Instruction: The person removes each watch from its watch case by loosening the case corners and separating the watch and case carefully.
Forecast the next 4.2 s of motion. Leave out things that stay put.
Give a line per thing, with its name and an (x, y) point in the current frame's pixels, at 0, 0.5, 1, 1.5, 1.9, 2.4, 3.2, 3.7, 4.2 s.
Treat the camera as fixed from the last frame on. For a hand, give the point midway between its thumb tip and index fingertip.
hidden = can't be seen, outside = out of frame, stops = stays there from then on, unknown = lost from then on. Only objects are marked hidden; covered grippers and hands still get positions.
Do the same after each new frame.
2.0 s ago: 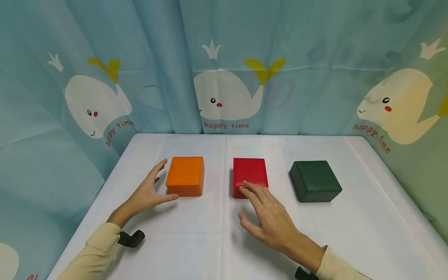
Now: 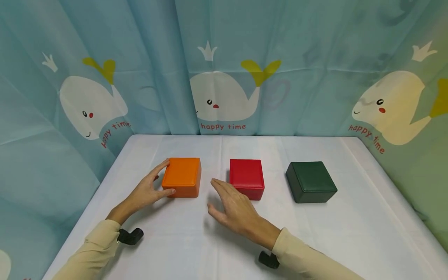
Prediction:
left hand: (172, 176) (172, 173) (175, 172) (175, 174) (175, 174) (175, 173) (175, 167) (175, 161) (175, 158)
right hand: (209, 193) (202, 189) (197, 186) (193, 184) stops

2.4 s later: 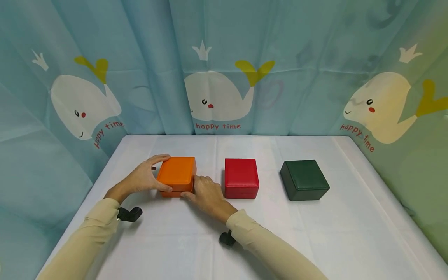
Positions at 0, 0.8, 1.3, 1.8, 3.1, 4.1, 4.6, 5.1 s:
orange watch box: (176, 177) (176, 175) (177, 171) (177, 169) (179, 165) stops
left hand: (170, 173) (170, 167) (170, 161) (170, 158) (170, 146) (162, 123) (159, 145) (172, 170)

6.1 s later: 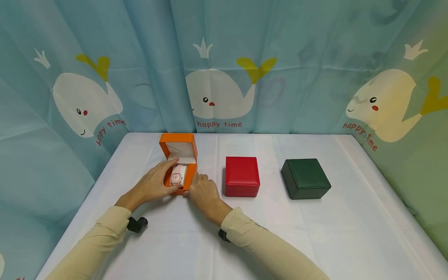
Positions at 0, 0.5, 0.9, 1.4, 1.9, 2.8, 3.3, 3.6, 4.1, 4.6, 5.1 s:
pink wristwatch: (176, 178) (176, 179) (176, 179) (174, 180) (173, 176) (175, 183) (177, 193) (179, 198) (180, 200) stops
white watch cushion: (182, 173) (182, 173) (181, 173) (180, 172) (179, 168) (181, 178) (184, 191) (186, 197) stops
left hand: (178, 173) (179, 174) (181, 173) (180, 174) (180, 171) (179, 175) (181, 184) (182, 188) (186, 197) (187, 200) (186, 201)
right hand: (190, 184) (190, 184) (190, 184) (190, 184) (191, 186) (188, 185) (184, 193) (183, 200) (184, 201) stops

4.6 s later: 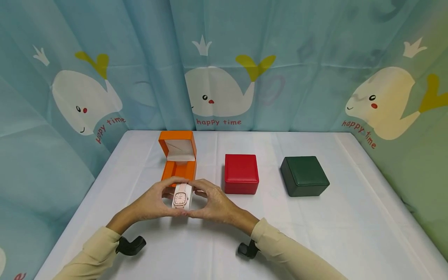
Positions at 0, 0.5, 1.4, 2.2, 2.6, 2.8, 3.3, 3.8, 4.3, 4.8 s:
right hand: (183, 200) (184, 201) (187, 200) (189, 193) (188, 195) (188, 194) stops

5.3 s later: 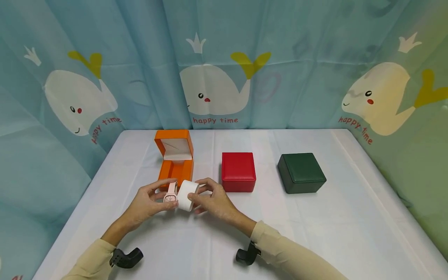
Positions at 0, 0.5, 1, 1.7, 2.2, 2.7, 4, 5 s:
pink wristwatch: (171, 198) (169, 202) (169, 208) (165, 209) (169, 225) (168, 223) stops
white watch cushion: (186, 194) (185, 194) (186, 196) (188, 195) (187, 198) (185, 199) (183, 191) (173, 178)
left hand: (175, 192) (173, 189) (172, 190) (168, 193) (176, 207) (175, 207) (169, 199) (167, 189)
right hand: (191, 190) (190, 191) (190, 192) (192, 190) (190, 193) (189, 194) (188, 185) (177, 172)

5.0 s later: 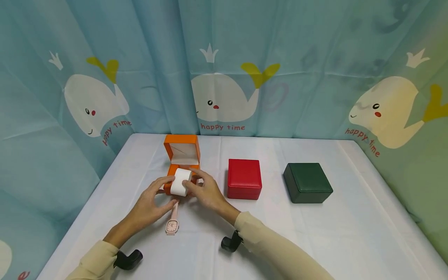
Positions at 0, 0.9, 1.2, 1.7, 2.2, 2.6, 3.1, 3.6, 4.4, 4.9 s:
right hand: (185, 175) (180, 173) (180, 173) (180, 175) (181, 175) (183, 175) (185, 182) (182, 184) (184, 188) (186, 193)

